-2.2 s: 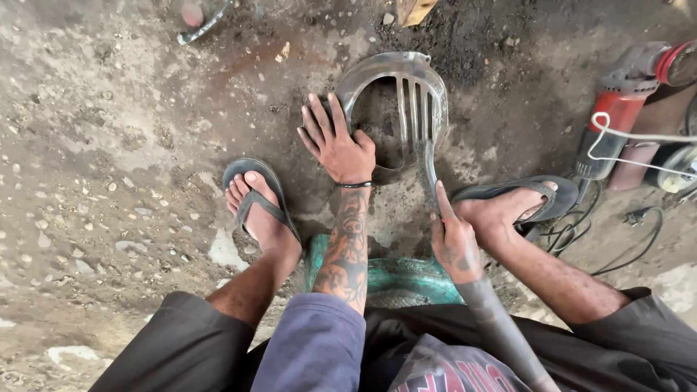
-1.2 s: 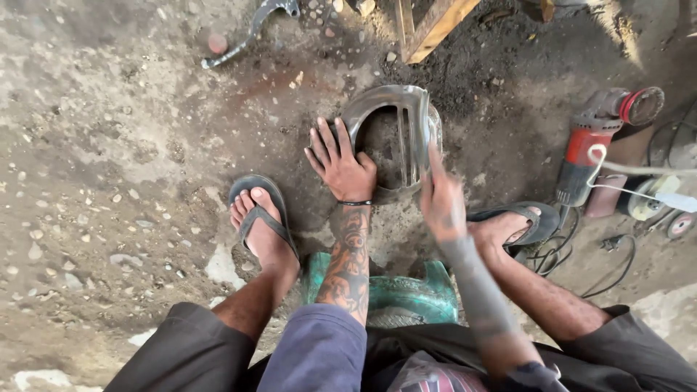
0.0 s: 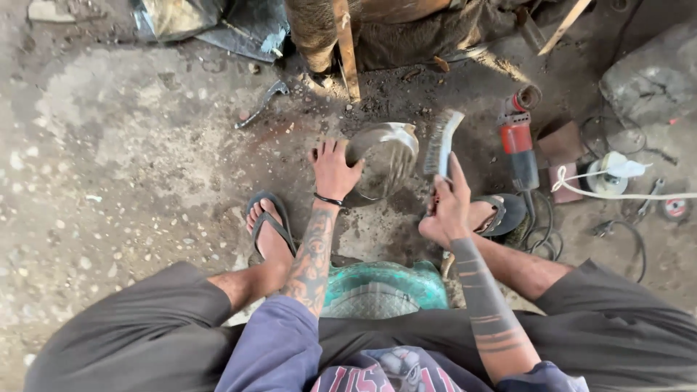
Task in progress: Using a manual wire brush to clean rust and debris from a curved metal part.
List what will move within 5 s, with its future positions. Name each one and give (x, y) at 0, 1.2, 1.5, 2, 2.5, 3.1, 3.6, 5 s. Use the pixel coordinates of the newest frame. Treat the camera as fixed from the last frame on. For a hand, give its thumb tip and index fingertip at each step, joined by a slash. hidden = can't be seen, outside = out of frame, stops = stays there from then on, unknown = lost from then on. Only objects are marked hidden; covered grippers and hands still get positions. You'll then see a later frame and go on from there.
curved slotted metal cover: (382, 160) (388, 171) (396, 168) (402, 155) (377, 156) (370, 157) (367, 157) (363, 156)
wire brush with red handle: (442, 156) (428, 154) (433, 156) (441, 147) (410, 163) (405, 162) (403, 163) (393, 166)
left hand: (360, 162)/(347, 144) (371, 181)/(371, 164) (384, 173)/(383, 157) (388, 166)/(389, 150) (367, 159)/(370, 147) (358, 162)/(360, 151) (353, 163)/(357, 151) (349, 159)/(358, 146)
right hand: (441, 177)/(454, 155) (438, 177)/(438, 159) (439, 183)/(441, 163) (457, 162)/(450, 156) (422, 175)/(419, 168) (418, 171)/(415, 170) (416, 171)/(417, 176) (407, 175)/(410, 179)

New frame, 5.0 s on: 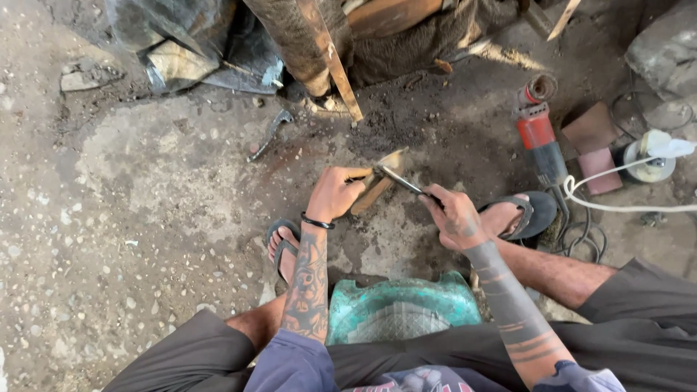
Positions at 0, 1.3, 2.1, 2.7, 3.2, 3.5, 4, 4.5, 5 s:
curved slotted metal cover: (377, 182) (373, 185) (362, 187) (360, 178) (355, 195) (363, 200) (370, 188) (362, 189) (364, 187)
wire brush with red handle: (411, 186) (415, 182) (409, 180) (453, 158) (437, 167) (460, 153) (492, 133) (502, 171) (437, 166)
left hand: (362, 187)/(372, 171) (359, 186)/(373, 174) (347, 182)/(333, 186) (352, 169)/(358, 160) (348, 192)/(348, 177) (351, 204)/(346, 189) (360, 184)/(348, 177) (349, 187)/(323, 195) (348, 184)/(346, 172)
right hand: (426, 196)/(429, 200) (426, 197)/(431, 198) (419, 190)/(425, 195) (463, 170)/(467, 179) (457, 186)/(458, 177) (474, 172)/(474, 168) (494, 153)/(491, 155) (505, 186)/(504, 196) (439, 181)/(438, 173)

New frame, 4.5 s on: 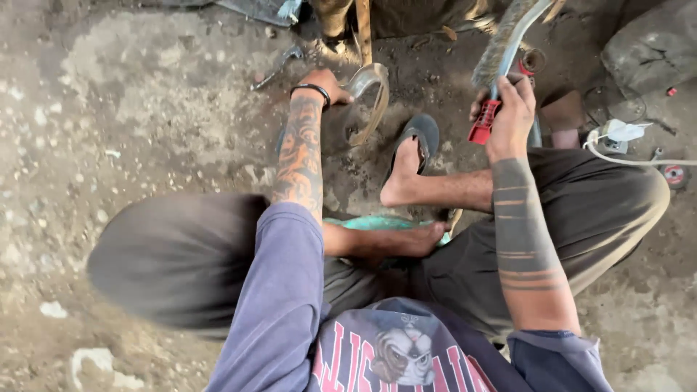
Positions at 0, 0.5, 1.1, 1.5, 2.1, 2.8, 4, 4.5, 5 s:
curved slotted metal cover: (366, 102) (369, 99) (364, 91) (381, 73) (389, 80) stops
wire brush with red handle: (502, 63) (439, 82) (405, 78) (418, 85) (419, 85) (413, 95) (416, 96) (422, 92) (421, 89)
left hand: (353, 100)/(329, 102) (355, 90)/(353, 83) (351, 86)/(350, 77) (357, 76)/(358, 74) (372, 85)/(368, 86) (373, 91)/(368, 94) (378, 92)/(369, 91) (377, 95)/(368, 93) (377, 93)/(366, 96)
right hand: (502, 79)/(500, 88) (439, 96)/(439, 90) (420, 95)/(418, 91) (429, 109)/(428, 93) (427, 105)/(424, 93) (424, 113)/(417, 95) (425, 116)/(422, 100) (432, 109)/(429, 91) (428, 107)/(426, 91)

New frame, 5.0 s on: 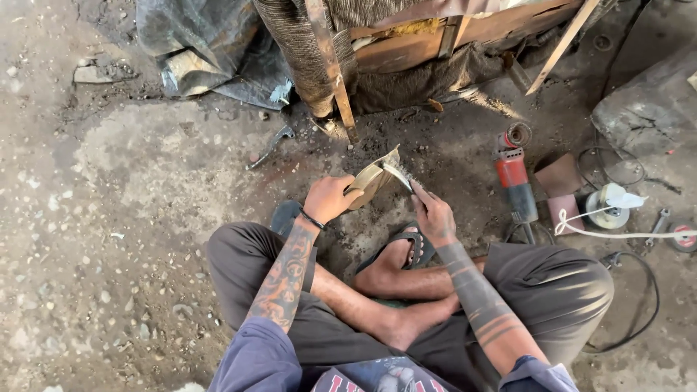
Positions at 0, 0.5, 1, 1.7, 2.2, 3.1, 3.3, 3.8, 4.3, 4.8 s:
wire brush with red handle: (405, 181) (398, 186) (390, 194) (404, 186) (403, 180) (385, 197) (395, 187) (399, 185) stops
right hand: (414, 198)/(411, 182) (407, 203)/(405, 188) (407, 213)/(397, 194) (412, 202)/(407, 184) (413, 198)/(408, 179) (400, 213)/(393, 196) (409, 210)/(400, 186) (406, 202)/(404, 187) (408, 201)/(405, 184) (412, 200)/(409, 184)

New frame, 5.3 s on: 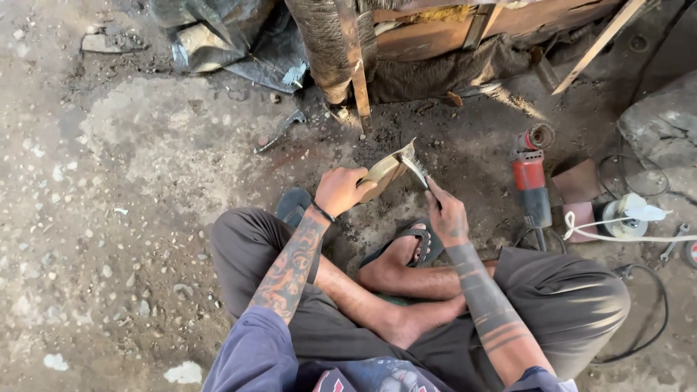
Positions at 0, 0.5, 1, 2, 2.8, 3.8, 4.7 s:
wire brush with red handle: (419, 175) (418, 175) (415, 178) (407, 185) stops
right hand: (428, 194)/(427, 177) (429, 195)/(426, 178) (423, 196)/(421, 180) (418, 202)/(415, 184) stops

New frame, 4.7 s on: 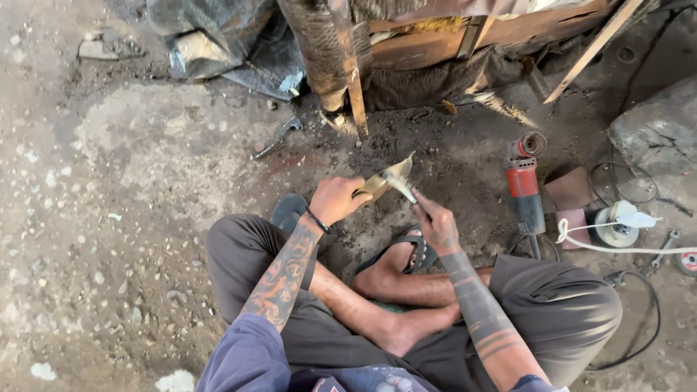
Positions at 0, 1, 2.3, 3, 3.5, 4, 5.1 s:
right hand: (414, 209)/(412, 193) (416, 210)/(414, 191) (418, 204)/(417, 187) (416, 209)/(414, 192) (428, 200)/(425, 186) stops

